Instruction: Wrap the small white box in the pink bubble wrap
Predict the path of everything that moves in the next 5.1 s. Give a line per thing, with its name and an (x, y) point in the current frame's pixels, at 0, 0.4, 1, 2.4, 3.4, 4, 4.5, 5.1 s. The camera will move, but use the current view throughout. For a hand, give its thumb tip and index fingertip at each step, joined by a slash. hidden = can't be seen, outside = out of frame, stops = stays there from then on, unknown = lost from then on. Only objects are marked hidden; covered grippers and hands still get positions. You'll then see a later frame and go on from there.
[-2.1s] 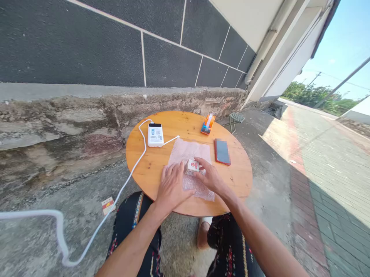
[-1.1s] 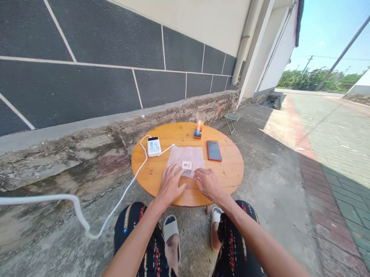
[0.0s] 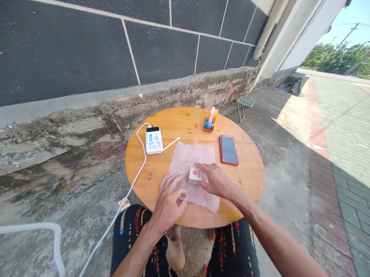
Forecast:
pink bubble wrap sheet: (194, 174) (194, 176) (194, 166) (192, 170) (191, 166) (187, 171) stops
left hand: (180, 197)/(186, 198) (182, 202)/(188, 203) (190, 182)/(190, 187) (192, 175)/(192, 178) (195, 174)/(193, 179) (175, 190)/(171, 190) (185, 186)/(181, 192) (182, 178)/(175, 176)
right hand: (202, 180)/(195, 165) (201, 181)/(194, 165) (211, 189)/(206, 186) (212, 176)/(212, 178) (206, 183)/(198, 180) (203, 181)/(197, 182) (202, 182)/(199, 184) (199, 182)/(198, 185)

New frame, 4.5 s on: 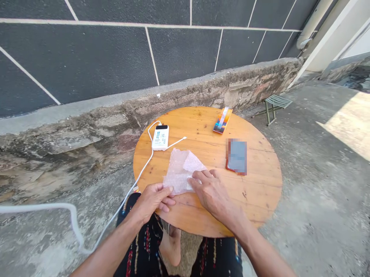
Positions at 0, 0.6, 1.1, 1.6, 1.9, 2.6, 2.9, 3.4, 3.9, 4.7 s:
pink bubble wrap sheet: (184, 172) (184, 170) (182, 170) (185, 168) (184, 169) (185, 168) (186, 169) (189, 169) (190, 168) (198, 173)
left hand: (176, 186)/(173, 191) (175, 177)/(171, 174) (175, 179)/(173, 184) (178, 179)/(178, 182) (176, 179)/(178, 179) (180, 179)/(182, 179) (182, 182)/(183, 183) (186, 185)/(187, 183) (186, 188)/(193, 190) (186, 190)/(192, 194)
right hand: (195, 185)/(192, 186) (192, 185)/(190, 187) (189, 189)/(187, 184) (189, 191)/(185, 184) (189, 190)/(185, 184) (188, 190)/(184, 183) (189, 191)/(186, 182) (193, 187)/(186, 167) (192, 189)/(187, 167) (213, 187)/(209, 178)

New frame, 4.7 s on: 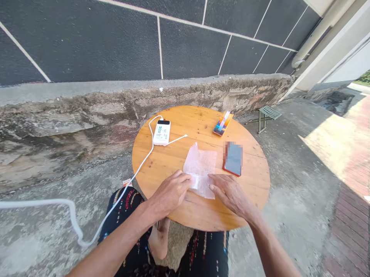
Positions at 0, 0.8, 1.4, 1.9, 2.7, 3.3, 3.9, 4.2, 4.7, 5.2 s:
pink bubble wrap sheet: (199, 171) (199, 169) (200, 172) (198, 172) (197, 169) (193, 167) stops
left hand: (188, 186)/(193, 190) (188, 187)/(193, 189) (187, 187)/(192, 189) (189, 187)/(191, 190) (195, 183)/(193, 186) (189, 185)/(193, 189) (185, 189)/(191, 184) (192, 182)/(192, 183) stops
right hand: (213, 185)/(209, 177) (198, 194)/(198, 173) (212, 190)/(215, 180) (207, 183)/(215, 173) (202, 177)/(209, 168) (197, 174)/(207, 163) (198, 186)/(201, 167) (201, 190)/(200, 164) (212, 167)/(205, 158) (206, 159)/(197, 158)

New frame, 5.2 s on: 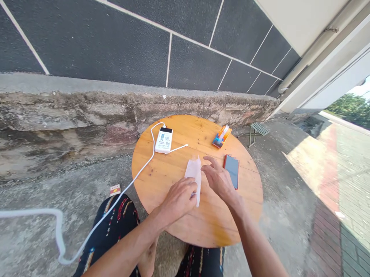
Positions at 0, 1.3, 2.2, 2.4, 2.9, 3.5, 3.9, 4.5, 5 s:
small white box with red print: hidden hidden hidden hidden hidden (194, 204) (190, 205) (191, 204) (193, 196)
pink bubble wrap sheet: (194, 178) (194, 179) (197, 180) (197, 181) (195, 191) (194, 192) stops
left hand: (192, 194)/(194, 198) (194, 194)/(196, 198) (193, 194)/(196, 197) (193, 195)/(195, 199) (193, 202)/(195, 205) (194, 188)/(187, 195) (191, 186)/(187, 196) (187, 189)/(184, 194) (184, 184)/(180, 189)
right hand: (209, 171)/(200, 169) (201, 182)/(193, 182) (198, 204)/(198, 186) (196, 207)/(195, 190) (198, 214)/(193, 201) (196, 200)/(193, 196) (191, 212)/(192, 202) (193, 213)/(193, 204) (191, 207)/(197, 199)

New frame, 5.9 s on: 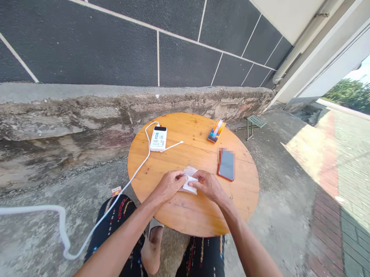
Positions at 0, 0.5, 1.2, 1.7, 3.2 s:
small white box with red print: (190, 185) (189, 192) stops
pink bubble wrap sheet: (190, 181) (188, 188) stops
left hand: (188, 178)/(190, 181) (186, 184)/(186, 188) (187, 195)/(191, 190) stops
right hand: (189, 182)/(192, 179) (189, 188)/(189, 191) (202, 176)/(198, 174) (190, 170)/(192, 175) (194, 179)/(189, 180)

